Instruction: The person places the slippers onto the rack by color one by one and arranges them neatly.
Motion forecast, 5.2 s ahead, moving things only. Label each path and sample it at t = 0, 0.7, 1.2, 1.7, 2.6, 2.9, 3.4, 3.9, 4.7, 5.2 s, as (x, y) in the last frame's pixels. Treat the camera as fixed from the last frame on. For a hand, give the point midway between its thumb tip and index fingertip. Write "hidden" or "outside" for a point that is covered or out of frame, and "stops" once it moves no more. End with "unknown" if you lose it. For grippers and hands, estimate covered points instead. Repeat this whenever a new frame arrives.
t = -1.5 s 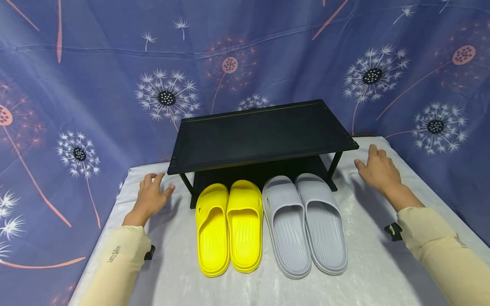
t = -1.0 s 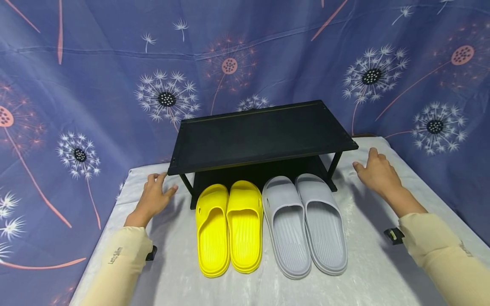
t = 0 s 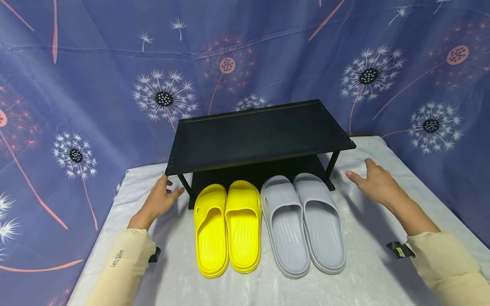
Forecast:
left hand: (179, 178) (186, 179) (187, 182) (188, 184) stops
right hand: (365, 165) (357, 173) (351, 178) (347, 186) (338, 206) (337, 214) (336, 229) (334, 237) (333, 241) (336, 237)

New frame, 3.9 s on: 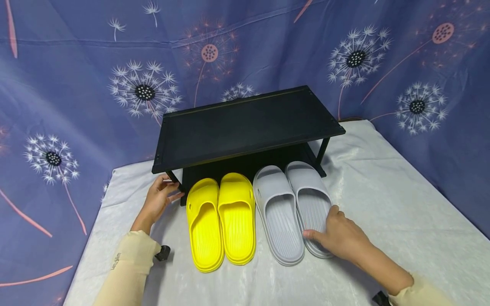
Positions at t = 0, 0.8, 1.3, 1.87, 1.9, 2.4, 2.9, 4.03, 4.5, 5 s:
gray slipper (right foot): (312, 208) (312, 208) (312, 207) (313, 202) (313, 201) (314, 197) (316, 197) (330, 198) (336, 199) (343, 198)
right hand: (326, 225) (325, 228) (328, 224) (330, 220) (330, 219) (333, 215) (337, 217) (355, 224) (363, 221) (371, 221)

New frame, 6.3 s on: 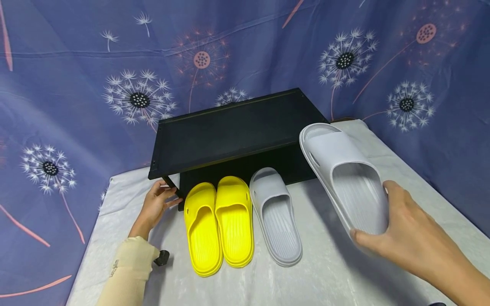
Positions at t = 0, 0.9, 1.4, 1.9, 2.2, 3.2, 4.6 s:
gray slipper (right foot): (348, 184) (339, 158) (333, 147) (323, 138) (319, 135) (306, 126) (288, 119)
right hand: (374, 209) (360, 179) (353, 167) (343, 156) (340, 153) (327, 141) (305, 124)

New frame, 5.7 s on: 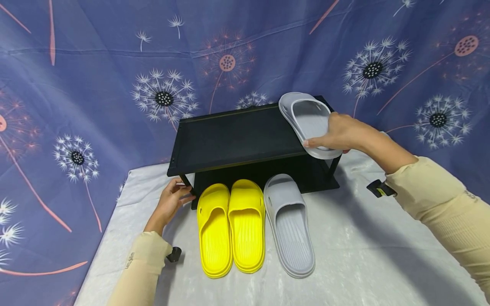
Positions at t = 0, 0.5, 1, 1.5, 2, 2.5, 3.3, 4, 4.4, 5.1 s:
right hand: (323, 133) (329, 126) (331, 138) (337, 153) (334, 170) (324, 190) (315, 211) (309, 226) (307, 228) (305, 238)

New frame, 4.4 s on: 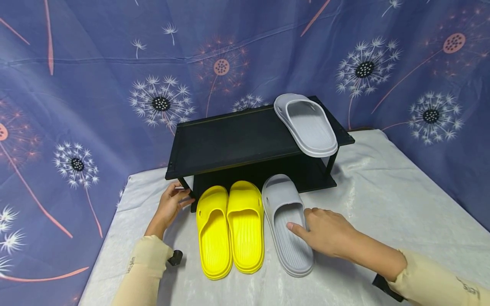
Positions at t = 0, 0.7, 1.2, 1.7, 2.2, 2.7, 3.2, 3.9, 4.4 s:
gray slipper (left foot): (288, 224) (288, 224) (288, 224) (288, 224) (288, 224) (287, 224) (286, 222) (288, 215) (289, 213)
right hand: (303, 227) (302, 236) (299, 240) (296, 247) (295, 250) (296, 246) (298, 247) (307, 237) (309, 233)

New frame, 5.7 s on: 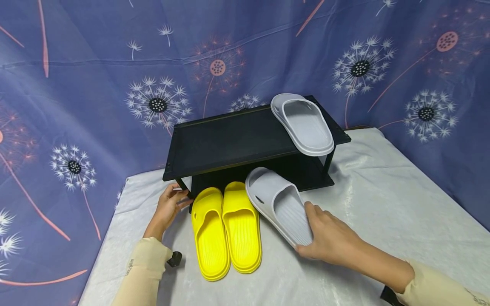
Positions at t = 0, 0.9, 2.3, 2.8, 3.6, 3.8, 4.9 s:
gray slipper (left foot): (284, 209) (277, 211) (267, 210) (269, 195) (273, 180) (272, 176) (267, 157)
right hand: (308, 228) (308, 231) (304, 230) (305, 217) (304, 202) (303, 198) (294, 176)

